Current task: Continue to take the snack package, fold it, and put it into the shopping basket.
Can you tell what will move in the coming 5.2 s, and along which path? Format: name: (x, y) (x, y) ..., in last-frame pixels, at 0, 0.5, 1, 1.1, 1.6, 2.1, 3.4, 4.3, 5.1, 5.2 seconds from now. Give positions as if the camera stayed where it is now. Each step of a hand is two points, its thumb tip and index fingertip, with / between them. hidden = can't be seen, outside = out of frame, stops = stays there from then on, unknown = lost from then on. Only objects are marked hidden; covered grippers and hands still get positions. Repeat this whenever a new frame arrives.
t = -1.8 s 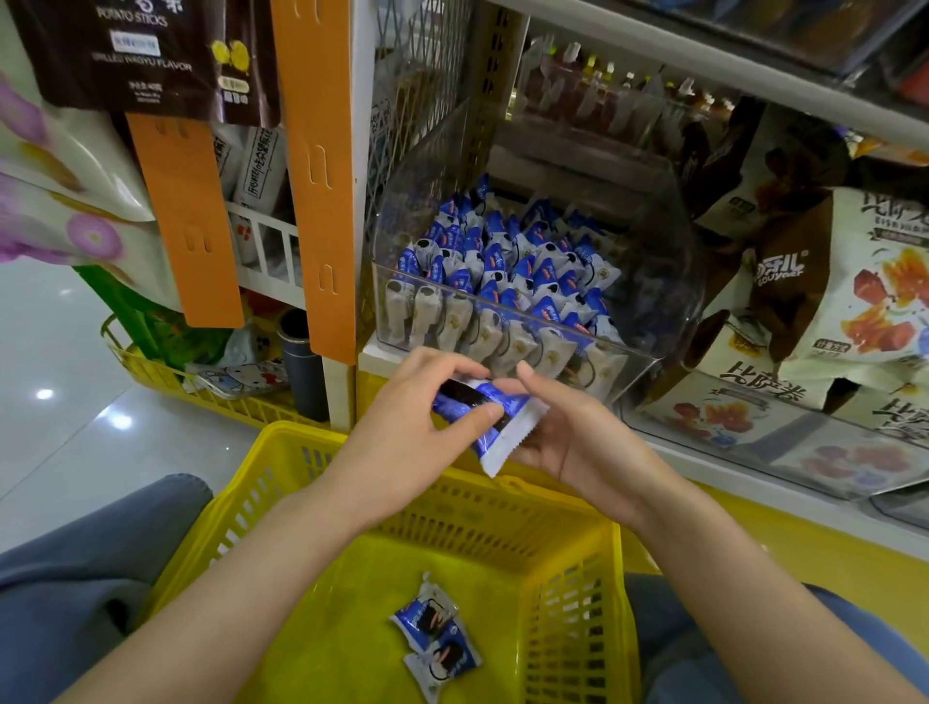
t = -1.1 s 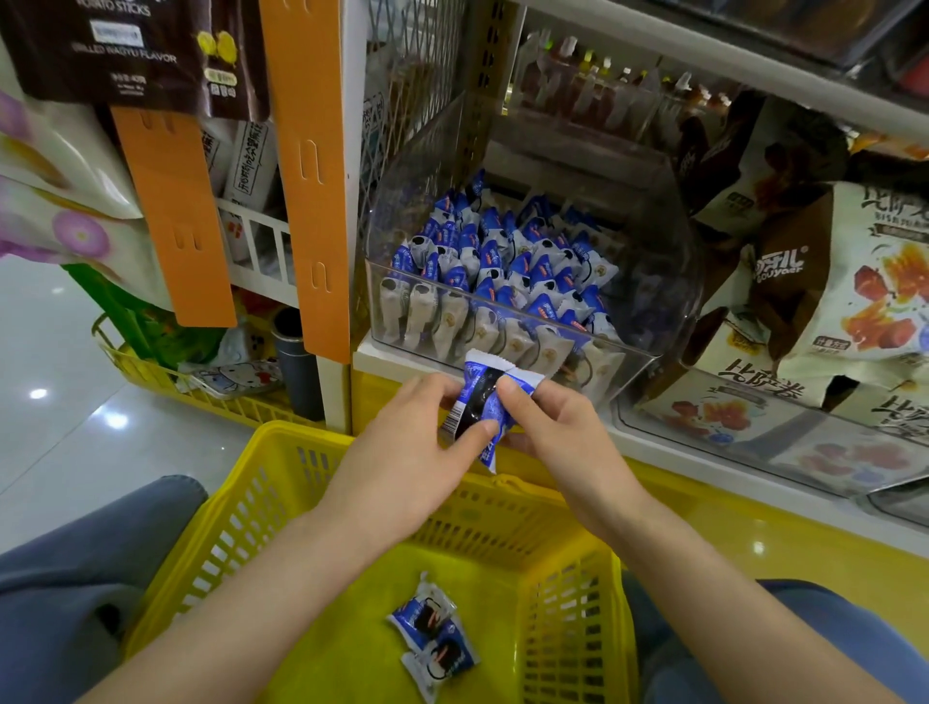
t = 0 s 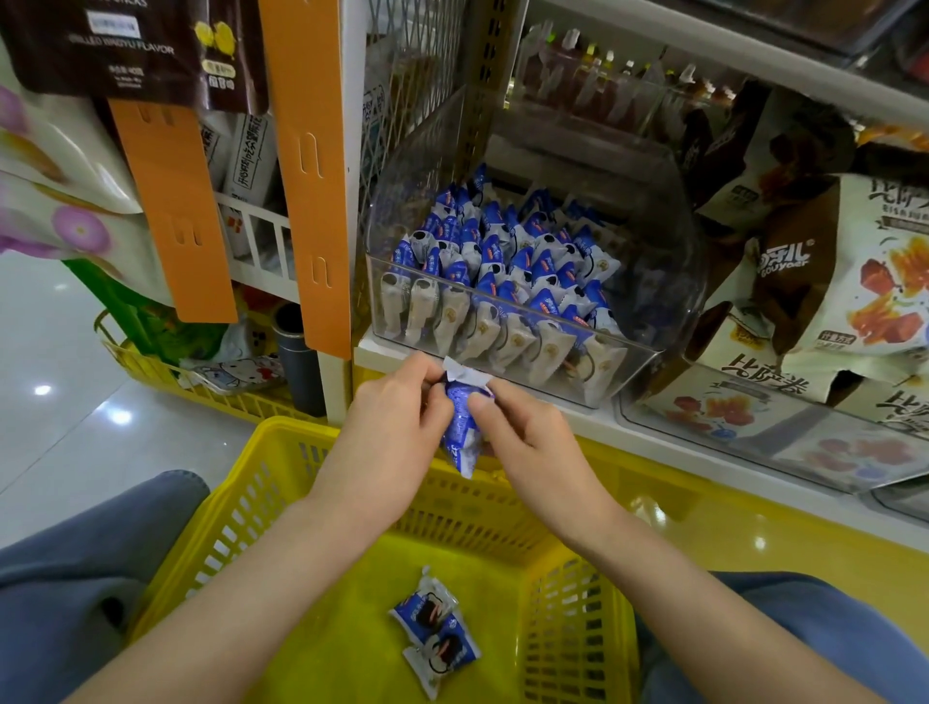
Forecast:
blue and white cookie packet: (463, 417) (475, 409) (469, 399) (460, 393) (471, 366) (528, 149) hidden hidden hidden hidden
blue and white cookie packet: hidden hidden hidden hidden hidden hidden hidden (445, 333) (462, 440) (474, 437)
left hand: (442, 379)/(452, 384) (448, 405)/(461, 371) (476, 389)/(486, 366) (462, 374)/(472, 357) (462, 315)/(474, 334) (454, 273)/(444, 293) (452, 273)/(452, 286) (454, 307)/(457, 285) (462, 376)/(477, 400) (481, 385)/(493, 405)
right hand: (462, 399)/(448, 403) (465, 403)/(453, 372) (442, 448)/(478, 342) (463, 415)/(479, 351) (470, 393)/(476, 368) (534, 151)/(540, 149) (519, 192)/(532, 206) (469, 313)/(471, 321) (472, 404)/(474, 401) (489, 393)/(488, 401)

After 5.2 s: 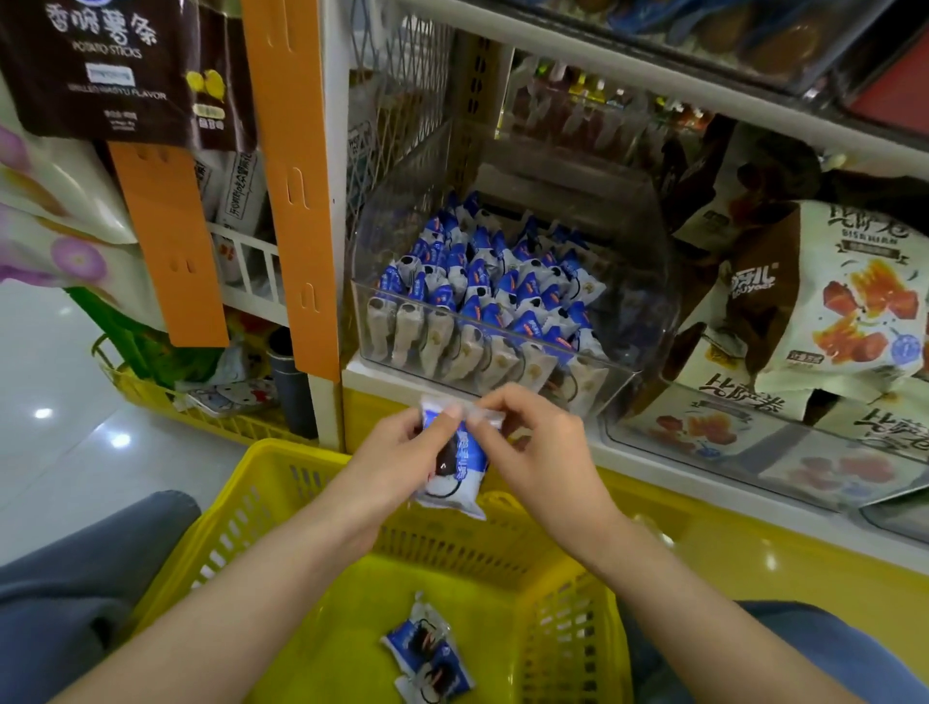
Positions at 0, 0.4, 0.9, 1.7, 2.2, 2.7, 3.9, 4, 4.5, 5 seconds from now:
blue and white cookie packet: (456, 459) (470, 428) (458, 459) (473, 411) (446, 425) (464, 426) (458, 393) (462, 383) (514, 187) (510, 209)
left hand: (463, 406)/(475, 426) (442, 386)/(442, 385) (457, 400)/(459, 428) (427, 386)/(457, 428) (440, 401)/(453, 404) (465, 427)/(466, 398) (453, 376)/(463, 364) (457, 368)/(459, 350) (433, 284)/(426, 316) (439, 288)/(429, 317)
right hand: (470, 414)/(469, 422) (468, 467)/(466, 431) (453, 424)/(455, 418) (494, 393)/(493, 388) (467, 414)/(474, 397) (465, 429)/(467, 424) (454, 428)/(472, 380) (459, 420)/(468, 384) (516, 191)/(524, 200) (507, 215)/(518, 212)

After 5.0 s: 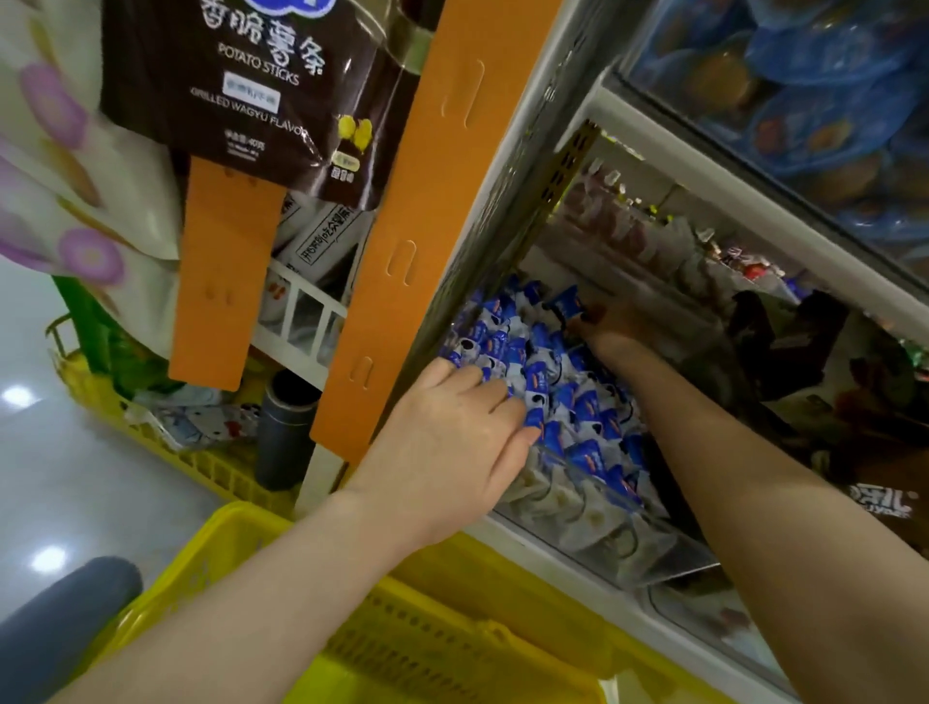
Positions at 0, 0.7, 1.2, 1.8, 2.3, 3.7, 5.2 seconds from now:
blue and white cookie packet: hidden hidden (604, 303) (542, 575) (502, 658) (521, 659) (526, 597)
left hand: (535, 415)/(502, 434) (538, 411)/(510, 429) (537, 414)/(512, 429) (535, 518)/(545, 508) (501, 556)/(472, 610) (515, 570)/(526, 605) (541, 613)/(532, 514)
right hand: (567, 314)/(574, 312) (590, 314)/(589, 333) (631, 268)/(622, 289) (577, 529)/(590, 560) (514, 569)/(501, 575) (528, 590)/(521, 594) (533, 584)/(533, 576)

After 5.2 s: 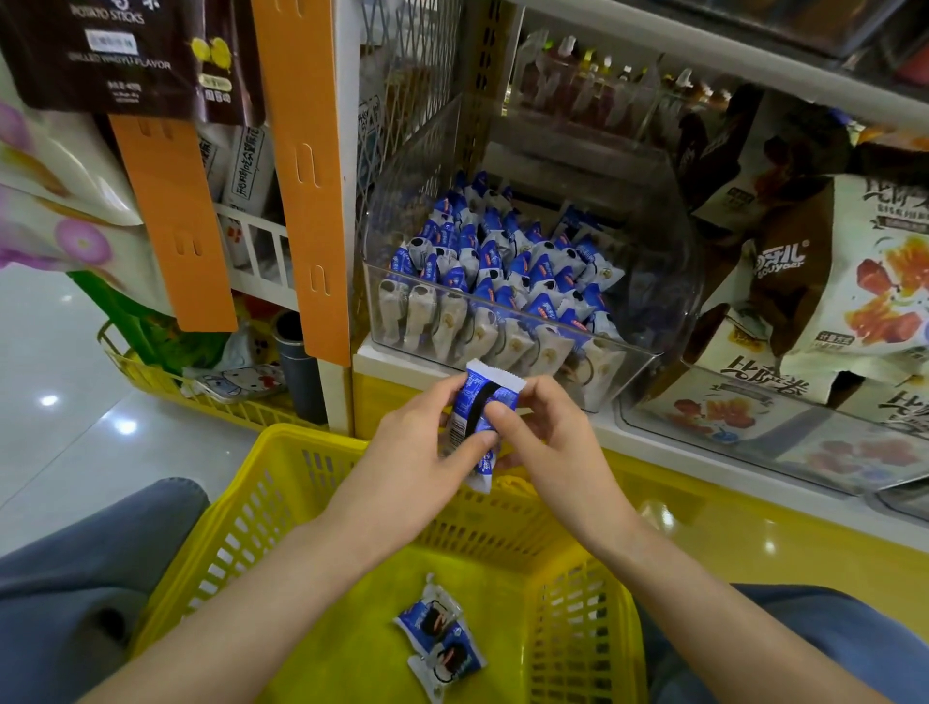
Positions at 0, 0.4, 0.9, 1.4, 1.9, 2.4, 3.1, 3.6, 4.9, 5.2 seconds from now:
blue and white cookie packet: (483, 418) (479, 424) (472, 399) (536, 244) (549, 185) hidden hidden hidden hidden hidden
blue and white cookie packet: hidden hidden hidden hidden hidden hidden hidden (519, 155) (482, 449) (486, 393)
left hand: (496, 426)/(481, 357) (461, 402)/(484, 372) (471, 392)/(481, 371) (468, 273)/(474, 246) (450, 279)/(443, 302) (452, 277)/(450, 294) (454, 280)/(458, 295) (451, 261)/(462, 228) (488, 389)/(487, 413) (473, 388)/(459, 372)
right hand: (485, 405)/(488, 403) (477, 405)/(485, 397) (473, 418)/(509, 353) (536, 266)/(543, 241) (550, 187)/(562, 175) (531, 196)/(531, 205) (558, 212)/(565, 222) (545, 104)/(545, 107) (500, 395)/(496, 402) (532, 393)/(528, 387)

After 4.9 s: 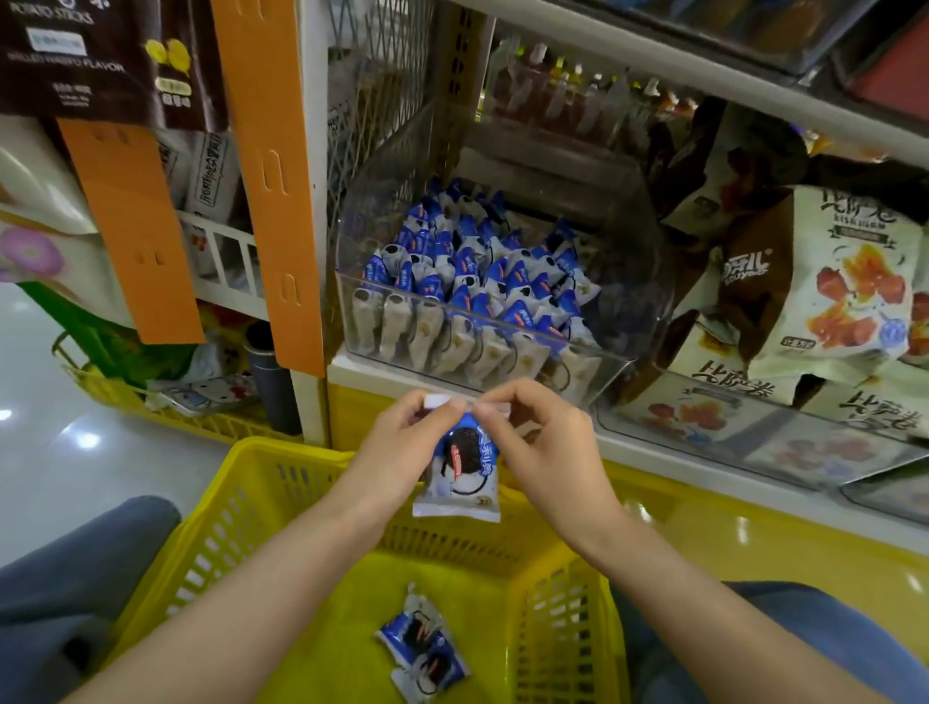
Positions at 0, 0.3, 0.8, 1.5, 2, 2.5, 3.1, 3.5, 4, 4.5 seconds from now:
blue and white cookie packet: (460, 459) (464, 401) (445, 421) (477, 417) (448, 402) (474, 414) (468, 428) (449, 415) (465, 402) (534, 220)
left hand: (466, 397)/(465, 421) (450, 397)/(435, 381) (435, 377)/(444, 389) (439, 392)/(445, 432) (430, 382)/(445, 376) (487, 435)/(468, 373) (450, 418)/(466, 372) (430, 386)/(455, 375) (461, 387)/(464, 358) (429, 279)/(436, 269)
right hand: (477, 404)/(474, 411) (510, 400)/(506, 395) (458, 439)/(458, 417) (501, 394)/(499, 391) (490, 406)/(485, 385) (478, 415)/(479, 407) (461, 422)/(475, 408) (459, 426)/(460, 388) (456, 426)/(467, 382) (535, 223)/(526, 217)

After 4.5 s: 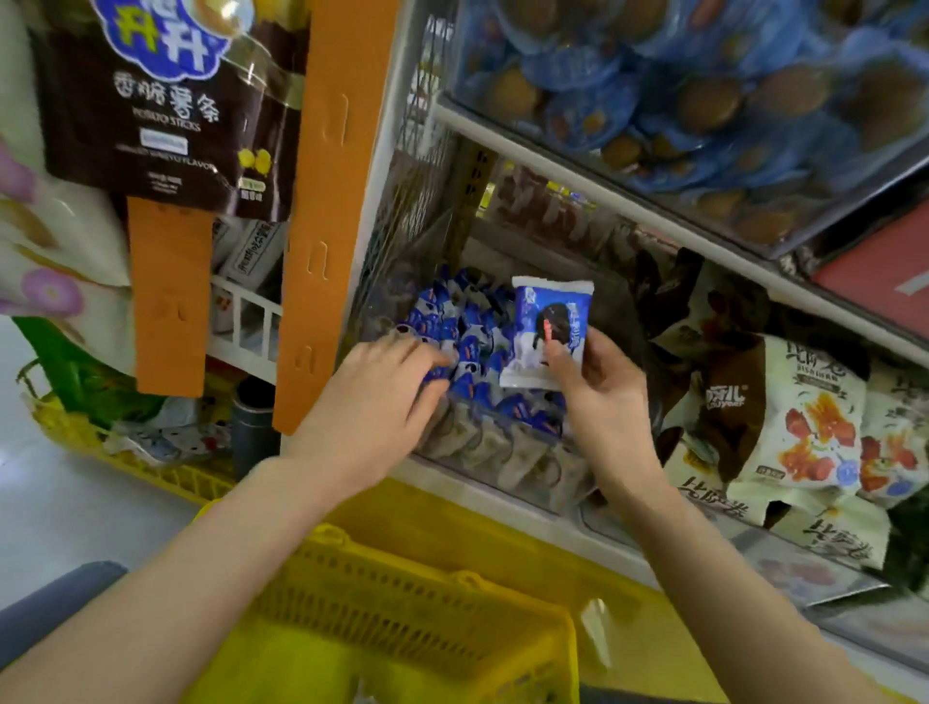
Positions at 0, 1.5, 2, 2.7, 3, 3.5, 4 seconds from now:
blue and white cookie packet: hidden hidden hidden (461, 361) (464, 475) (453, 525) (472, 518)
left hand: (447, 373)/(451, 360) (441, 375)/(436, 384) (442, 375)/(440, 387) (443, 371)/(442, 354) (449, 439)/(447, 433) (456, 489)/(464, 485) (480, 504)/(465, 494)
right hand: (548, 335)/(540, 328) (544, 283)/(546, 292) (546, 312)/(550, 321) (488, 316)/(484, 321) (485, 432)/(479, 453) (471, 482)/(464, 495) (498, 483)/(488, 488)

